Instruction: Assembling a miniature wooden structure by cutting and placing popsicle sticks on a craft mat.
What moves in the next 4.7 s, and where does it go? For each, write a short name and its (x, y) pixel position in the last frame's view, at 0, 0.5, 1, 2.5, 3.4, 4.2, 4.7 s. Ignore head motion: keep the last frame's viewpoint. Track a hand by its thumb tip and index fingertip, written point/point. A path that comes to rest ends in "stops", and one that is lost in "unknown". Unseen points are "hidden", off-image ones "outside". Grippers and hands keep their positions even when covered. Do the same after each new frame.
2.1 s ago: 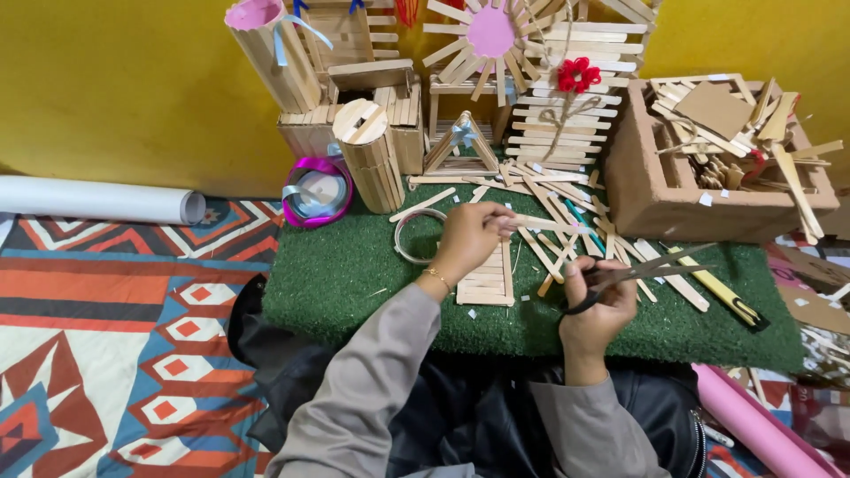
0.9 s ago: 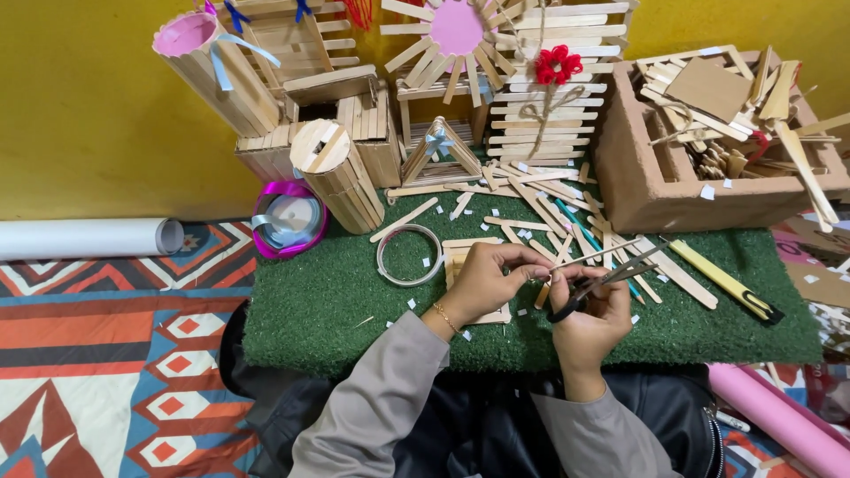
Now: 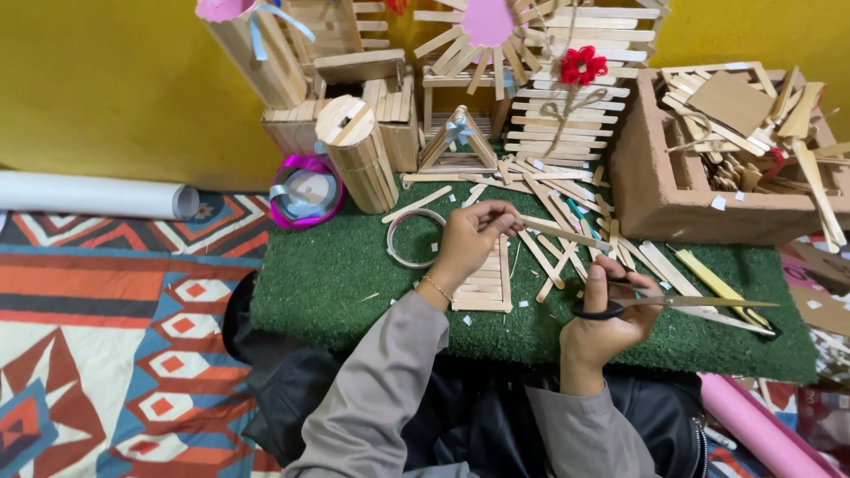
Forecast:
black-handled scissors: (651, 303) (676, 291) (624, 285) (621, 266) (560, 278) (580, 267) (523, 272)
popsicle stick with white tape on its ends: (564, 234) (510, 269) stops
left hand: (513, 217)/(518, 212) (501, 223)/(509, 223) (502, 229)/(507, 228) (496, 221)/(499, 218) (507, 233)/(509, 222) (460, 205)/(466, 201) (465, 254)/(468, 228)
right hand: (596, 262)/(632, 275) (617, 258)/(648, 272) (594, 277)/(623, 257) (592, 287)/(620, 265) (539, 301)/(563, 276) (556, 285)/(582, 267) (525, 311)/(535, 279)

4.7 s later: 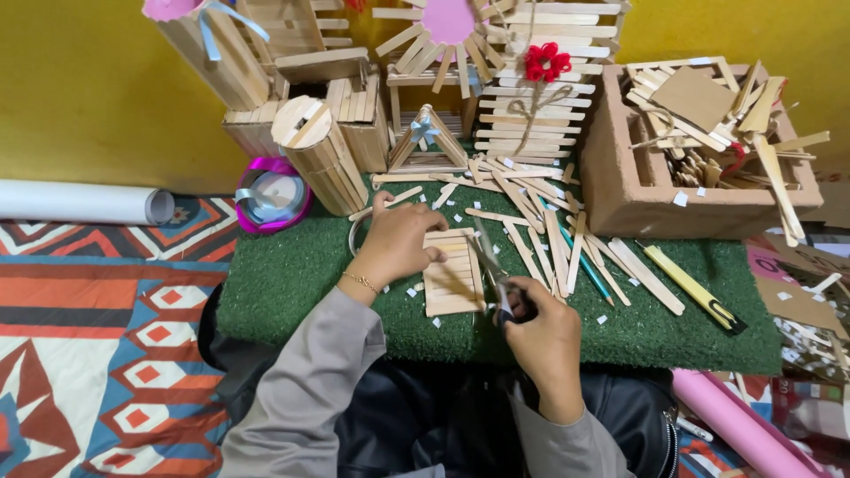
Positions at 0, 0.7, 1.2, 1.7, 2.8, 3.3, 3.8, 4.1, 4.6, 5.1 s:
black-handled scissors: (497, 276) (556, 276) (562, 256) (564, 244) (538, 255) stops
popsicle stick with white tape on its ends: (477, 275) (477, 275) (493, 267) (492, 264) (487, 260) stops
rectangular popsicle stick panel: (452, 272) (474, 277) stops
long strip of joined popsicle sticks: (675, 64) (675, 64) (675, 64) (675, 64) hidden hidden (640, 70) (677, 46) (596, 218) (577, 215)
left hand: (439, 259)/(442, 233) (461, 247)/(451, 232) (468, 229)/(475, 219) (467, 225)/(475, 219) stops
right hand: (498, 316)/(507, 284) (533, 292)/(551, 265) (532, 281)/(576, 264) (548, 274)/(554, 269) (643, 95)/(661, 67) (642, 77)/(654, 78) (622, 73)/(640, 75) (699, 17)/outside (604, 204)/(606, 196) (584, 194)/(579, 182)

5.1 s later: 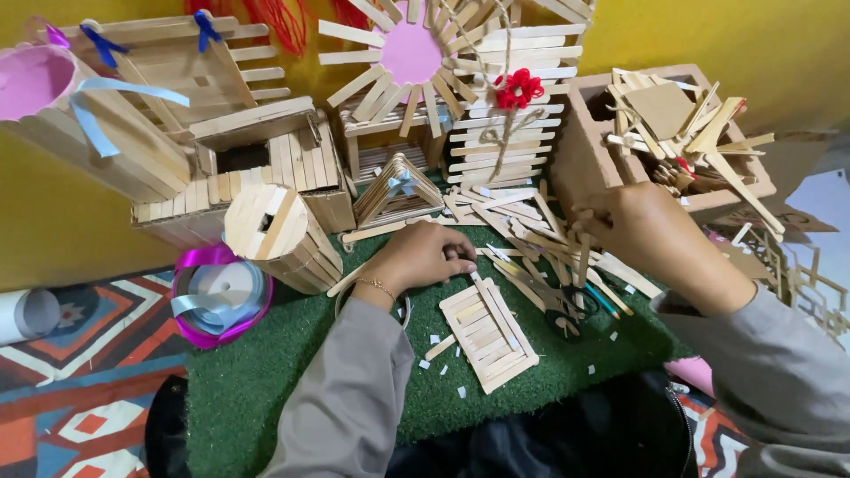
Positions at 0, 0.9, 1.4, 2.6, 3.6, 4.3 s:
long strip of joined popsicle sticks: (582, 248) (474, 207) (469, 202) (458, 210) (473, 204) (471, 202)
left hand: (466, 271)/(469, 261) (456, 226)/(458, 228) (448, 203)/(454, 203) (402, 229)/(401, 230) (396, 226)/(401, 224) (409, 225)/(407, 229)
right hand: (590, 228)/(580, 214) (499, 229)/(496, 217) (492, 223)/(484, 207) (499, 217)/(483, 202) (688, 178)/(707, 174) (660, 190)/(680, 169)

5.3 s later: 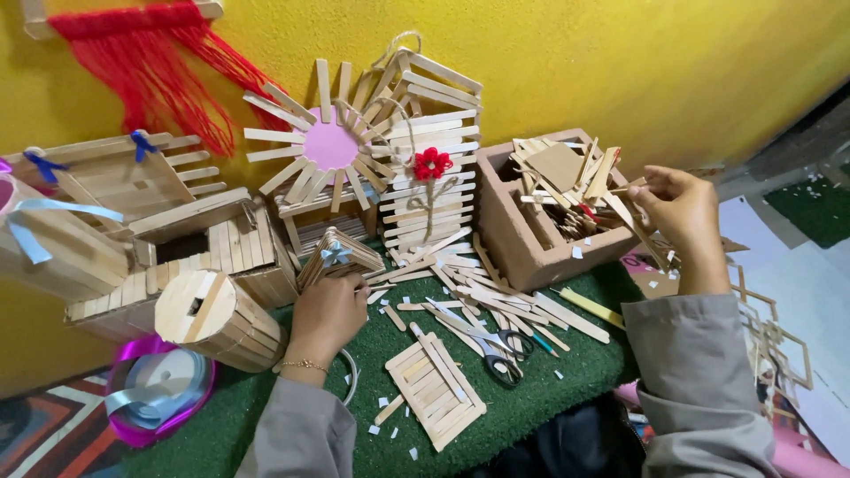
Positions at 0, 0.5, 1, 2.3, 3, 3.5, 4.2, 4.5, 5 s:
popsicle stick cylinder with slotted lid: (219, 323) (219, 323) (219, 323) (219, 323) (169, 340) (153, 341) (180, 321) (181, 321) (189, 328)
plain popsicle stick: (631, 219) (637, 225) (627, 213) (430, 261) (406, 291) (401, 306) (396, 303) (394, 305) (398, 273)
tan popsicle stick: hidden (639, 225) (624, 212) (341, 284) (367, 325) (359, 328) stops
left hand: (360, 293)/(359, 294) (360, 292)/(360, 291) (362, 292)/(360, 290) (364, 288)/(362, 285) (366, 319)/(361, 323) (119, 301)/outside (226, 313)/(146, 292) (239, 316)/(120, 271) (236, 291)/(208, 296)
right hand: (636, 194)/(650, 174) (646, 227)/(651, 225) (639, 221)/(645, 187) (430, 253)/(433, 247) (424, 264)/(417, 262) (420, 279)/(410, 271) (416, 275)/(407, 268) (417, 277)/(407, 268) (429, 250)/(424, 242)

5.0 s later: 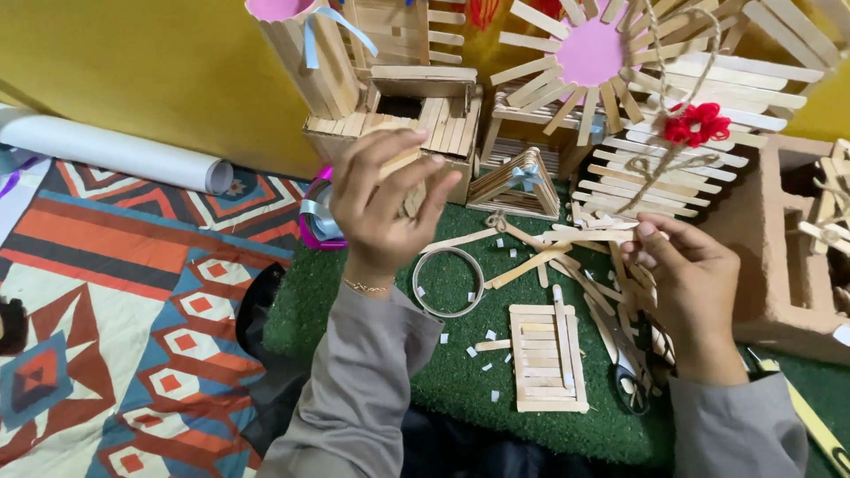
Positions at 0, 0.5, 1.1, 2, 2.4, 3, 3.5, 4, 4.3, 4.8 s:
popsicle stick with white tape on its ends: (562, 337) (562, 337) (562, 337) (599, 356) (573, 363) stops
plain popsicle stick: (594, 235) (601, 233) (569, 248) (558, 263) (548, 287) (543, 302) (545, 310) stops
tan popsicle stick: (529, 266) (528, 220) (581, 244) stops
left hand: (458, 169)/(437, 161) (516, 246)/(527, 252) (564, 262)/(569, 245) (522, 250)/(524, 250) (516, 275)/(519, 275) (510, 302)/(513, 299) (508, 306)/(509, 304) (507, 306)/(506, 306) (507, 306)/(506, 304) (496, 299)/(503, 307)
right hand: (650, 230)/(646, 218) (662, 234)/(652, 225) (619, 265)/(619, 237) (596, 307)/(592, 291) (582, 319)/(577, 315) (595, 308)/(583, 299) (591, 314)/(582, 311) (588, 318)/(580, 311) (589, 316)/(580, 311) (616, 320)/(615, 311)

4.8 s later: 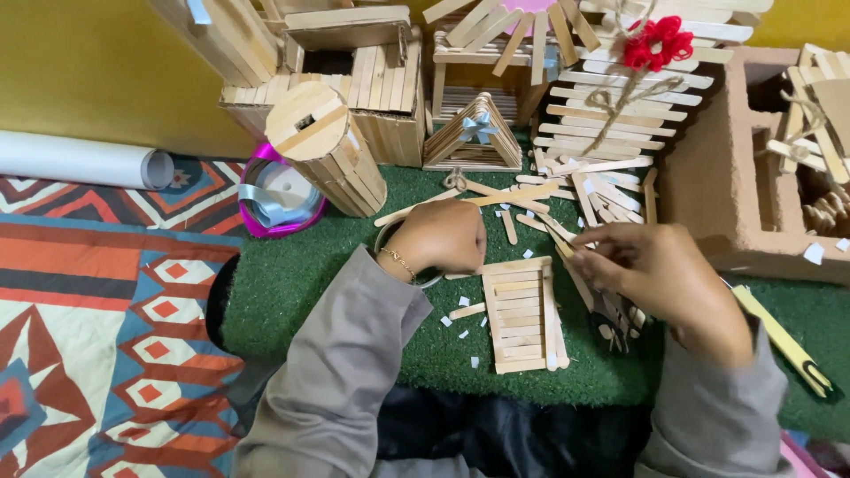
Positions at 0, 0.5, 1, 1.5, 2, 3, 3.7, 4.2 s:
black-handled scissors: (603, 312) (600, 291) (645, 294) (550, 293) (545, 290) (555, 276) (554, 277) (560, 282)
plain popsicle stick: (505, 267) (514, 243) (524, 201) (570, 180) (571, 177) (595, 218) (591, 221) (602, 236)
left hand: (459, 259)/(468, 267) (487, 255)/(496, 251) (496, 221)/(495, 217) (513, 193)/(517, 180) (512, 190)/(511, 179) (540, 226)/(538, 213) (539, 227)/(539, 216) (546, 242)/(544, 235)
right hand: (581, 265)/(580, 255) (606, 335)/(636, 327) (650, 384)/(613, 305) (544, 347)/(550, 292) (540, 350)/(542, 294) (547, 330)/(548, 283) (544, 328)/(546, 281) (553, 328)/(542, 290)

